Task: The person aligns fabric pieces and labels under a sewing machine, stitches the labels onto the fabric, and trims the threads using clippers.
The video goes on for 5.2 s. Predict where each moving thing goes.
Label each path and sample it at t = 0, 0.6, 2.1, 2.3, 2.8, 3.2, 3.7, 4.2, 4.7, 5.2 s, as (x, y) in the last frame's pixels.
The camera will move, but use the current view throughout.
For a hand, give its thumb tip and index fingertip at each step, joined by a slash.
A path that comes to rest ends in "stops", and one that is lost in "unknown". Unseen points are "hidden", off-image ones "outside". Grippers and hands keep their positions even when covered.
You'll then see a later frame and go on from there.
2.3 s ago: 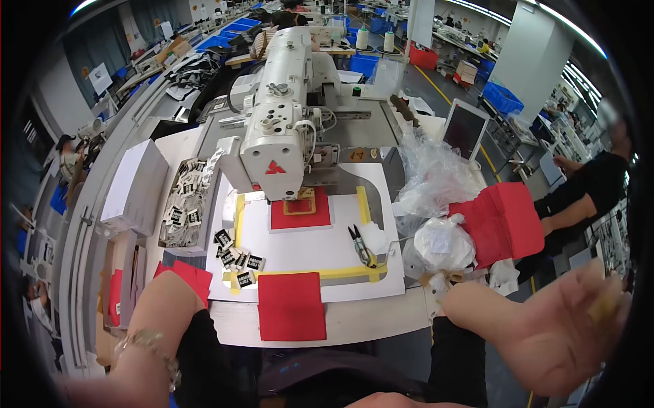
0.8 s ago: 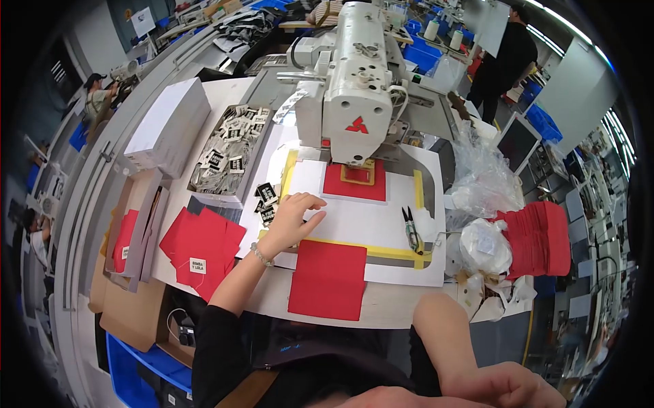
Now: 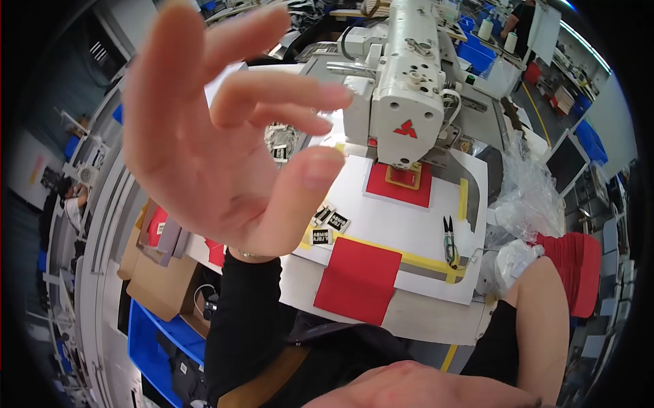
small black and white brand label: (338, 221) (338, 221) (338, 221) (338, 221) (338, 221) (338, 221) (338, 223) (402, 191) (410, 179) (404, 175)

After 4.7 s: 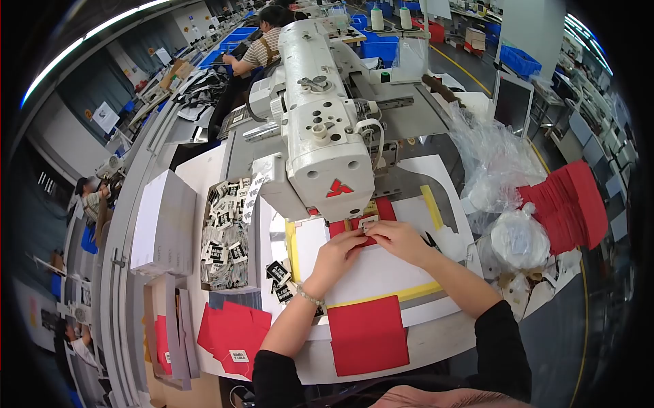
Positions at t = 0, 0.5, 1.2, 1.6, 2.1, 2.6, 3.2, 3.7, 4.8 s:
left hand: (359, 250)/(364, 239) (359, 250)/(360, 235) (353, 234)/(357, 230) (350, 238)/(356, 229) (359, 242)/(357, 232) (353, 238)/(357, 227) (353, 239)/(357, 234) (353, 241)/(360, 234) (361, 246)/(359, 231)

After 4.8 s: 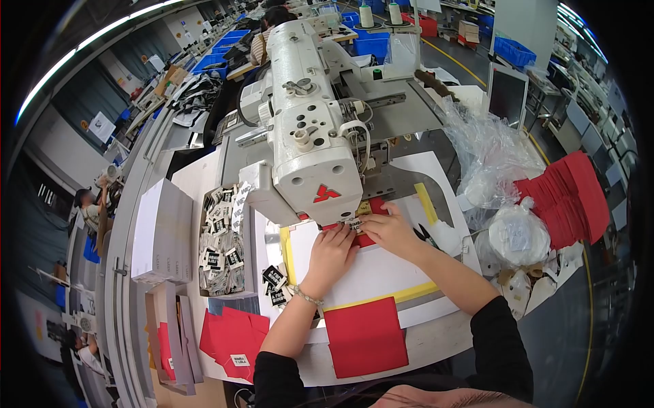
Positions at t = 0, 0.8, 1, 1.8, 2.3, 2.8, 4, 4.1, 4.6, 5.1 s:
left hand: (355, 248)/(352, 232) (364, 255)/(353, 228) (363, 256)/(353, 228) (366, 254)/(353, 225) (361, 255)/(350, 227) (356, 250)/(337, 220) stops
right hand: (365, 232)/(362, 228) (367, 230)/(368, 229) (370, 233)/(371, 230) (369, 238)/(366, 229) (370, 239)/(362, 232) (369, 239)/(352, 231) (371, 245)/(362, 231) (374, 246)/(365, 231) (394, 238)/(388, 216) (415, 217)/(408, 206)

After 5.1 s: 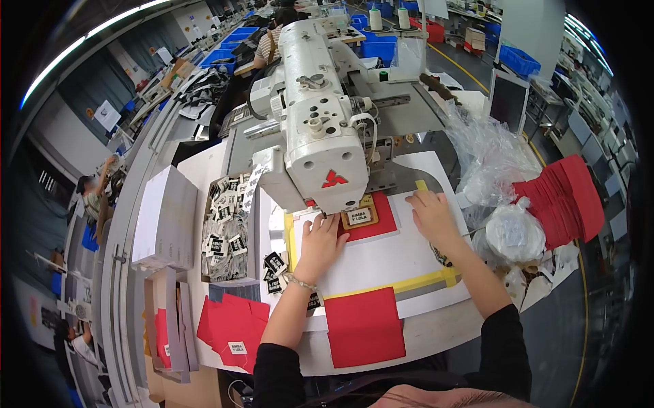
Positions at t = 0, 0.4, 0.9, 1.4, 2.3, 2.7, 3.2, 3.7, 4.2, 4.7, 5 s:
right hand: (416, 211)/(409, 200) (374, 227)/(364, 220) (371, 230)/(360, 222) (373, 229)/(359, 222) (371, 229)/(357, 221) (374, 226)/(357, 222) stops

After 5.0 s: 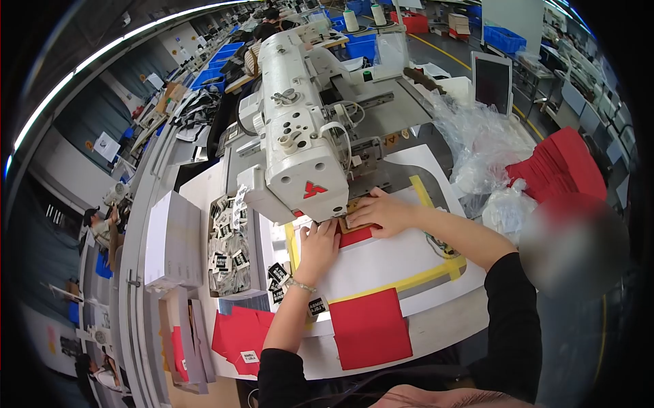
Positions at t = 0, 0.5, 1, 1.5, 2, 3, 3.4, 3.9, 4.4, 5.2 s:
left hand: (336, 236)/(333, 220) (332, 227)/(330, 218) (330, 227)/(330, 217) (314, 242)/(316, 228) (324, 242)/(323, 230) (330, 240)/(343, 228) (332, 240)/(331, 233) (336, 237)/(340, 230) stops

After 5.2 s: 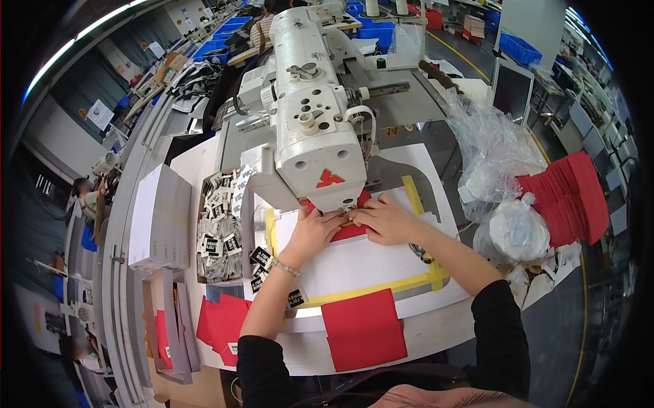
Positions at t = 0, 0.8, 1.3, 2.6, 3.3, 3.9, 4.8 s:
red fabric piece: (339, 216) (339, 216) (339, 216) (356, 215) (355, 214) (363, 227) (347, 260)
small black and white brand label: (344, 214) (344, 214) (344, 214) (344, 214) (358, 214) (365, 240) (350, 274)
thread clippers: (419, 249) (419, 249) (419, 249) (419, 249) (419, 249) (419, 249) (435, 236)
left hand: (338, 228)/(345, 220) (337, 224)/(345, 216) (334, 220)/(342, 211) (334, 241)/(338, 235) (332, 235)/(335, 230) (331, 255)/(339, 250) (326, 288)/(335, 278)
right hand: (370, 231)/(360, 223) (375, 227)/(366, 220) (374, 225)/(368, 218) (392, 227)/(392, 221) (391, 221)/(389, 218) (403, 250)/(405, 252) (434, 248)/(433, 232)

